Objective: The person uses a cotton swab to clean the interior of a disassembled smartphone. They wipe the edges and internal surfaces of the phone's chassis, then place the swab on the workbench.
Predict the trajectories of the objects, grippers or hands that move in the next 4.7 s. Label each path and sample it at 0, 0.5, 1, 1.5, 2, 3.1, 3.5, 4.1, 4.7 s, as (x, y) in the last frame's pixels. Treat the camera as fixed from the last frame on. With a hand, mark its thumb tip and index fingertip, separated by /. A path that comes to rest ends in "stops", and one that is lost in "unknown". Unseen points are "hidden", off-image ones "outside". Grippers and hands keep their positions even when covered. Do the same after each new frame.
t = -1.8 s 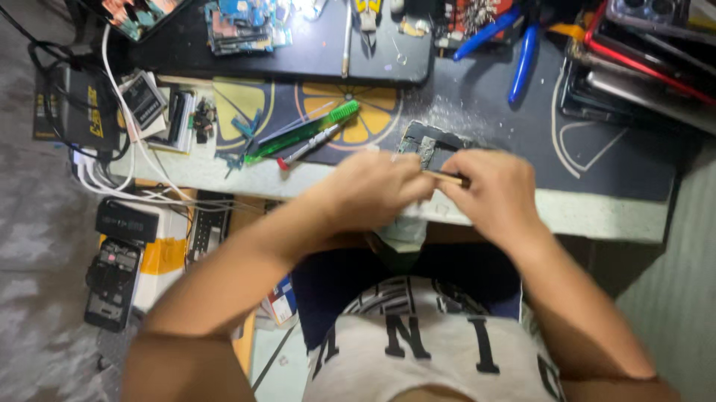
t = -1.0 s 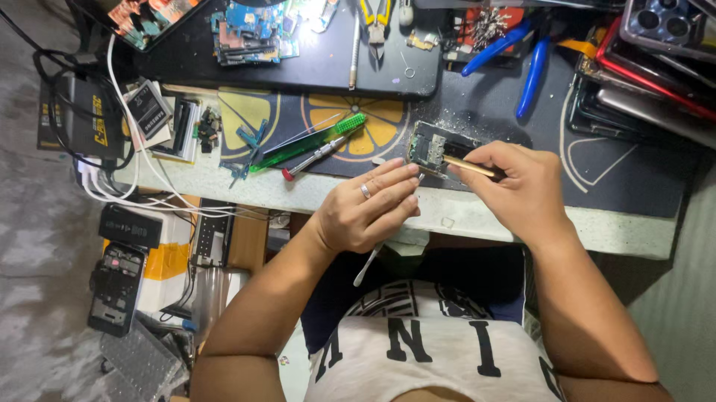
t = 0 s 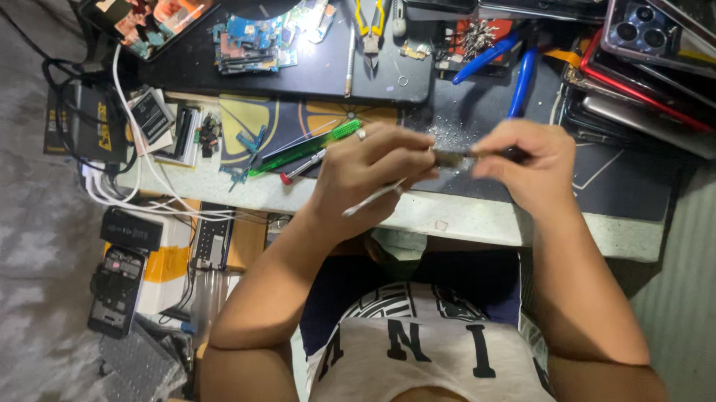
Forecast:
gold smartphone chassis: (464, 157) (463, 124) (469, 129) (462, 121) (465, 114) (453, 103) (451, 100) (477, 101) (486, 107)
thin silver swab-like tool: (380, 193) (419, 127) (417, 171) (423, 226) (479, 233) (378, 169) (504, 217) (447, 50) (373, 152)
left hand: (435, 176)/(424, 162) (455, 113)/(449, 104) (475, 128)/(456, 118) (451, 174)/(446, 158) (484, 156)/(464, 161) (428, 135)/(414, 127) (467, 147)/(456, 142) (476, 87)/(456, 66) (439, 129)/(437, 119)
right hand: (469, 165)/(479, 150) (418, 162)/(465, 117) (436, 131)/(485, 105) (446, 131)/(505, 105) (444, 123)/(498, 105) (422, 116)/(474, 77) (442, 106)/(468, 76) (445, 109)/(494, 92) (462, 118)/(530, 85)

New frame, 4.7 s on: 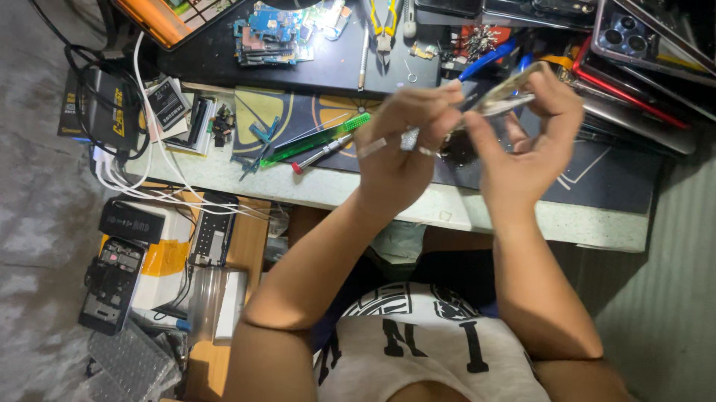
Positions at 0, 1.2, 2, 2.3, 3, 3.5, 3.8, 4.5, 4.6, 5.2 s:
gold smartphone chassis: (494, 103) (494, 113) (496, 118) (495, 120) (495, 120) (501, 124) (496, 125) (467, 135) (461, 133) (442, 148)
thin silver swab-like tool: (392, 138) (463, 202) (405, 207) (419, 206) (452, 202) (434, 135) (432, 206) (405, 198) (411, 196) (410, 223)
left hand: (454, 119)/(454, 109) (491, 146)/(487, 140) (450, 165)/(438, 161) (460, 168)/(449, 158) (469, 159)/(457, 160) (469, 140)/(452, 135) (457, 173)/(456, 164) (423, 164)/(428, 156) (425, 169)/(429, 159) (428, 191)/(422, 188)
right hand: (468, 116)/(531, 87) (512, 116)/(543, 103) (525, 121)/(558, 102) (526, 124)/(556, 109) (523, 125)/(555, 111) (525, 134)/(558, 105) (527, 132)/(558, 115) (485, 136)/(513, 114) (485, 148)/(512, 121) (435, 174)/(430, 156)

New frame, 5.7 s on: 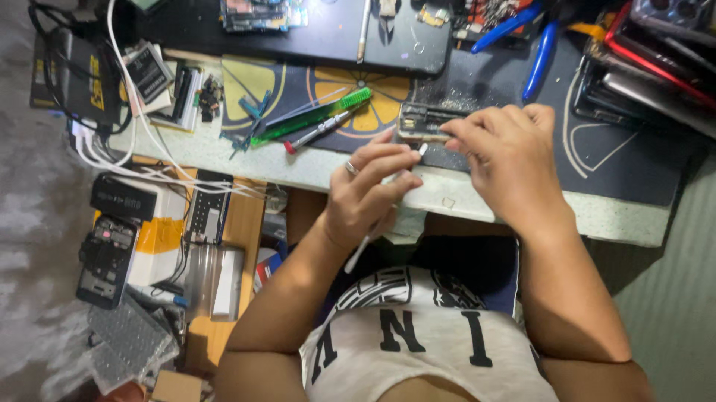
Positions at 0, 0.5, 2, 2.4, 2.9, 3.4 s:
thin silver swab-like tool: (384, 212) (391, 202) (400, 170) (396, 198) (390, 223) (382, 225)
left hand: (408, 189)/(414, 181) (422, 170)/(412, 156) (412, 148)/(426, 142) (410, 178)/(417, 174) (408, 194)/(412, 187) (406, 189)/(401, 187)
right hand: (453, 146)/(446, 132) (457, 123)/(454, 114) (455, 136)/(448, 126) (442, 164)/(438, 141) (435, 167)/(433, 142) (442, 165)/(444, 143)

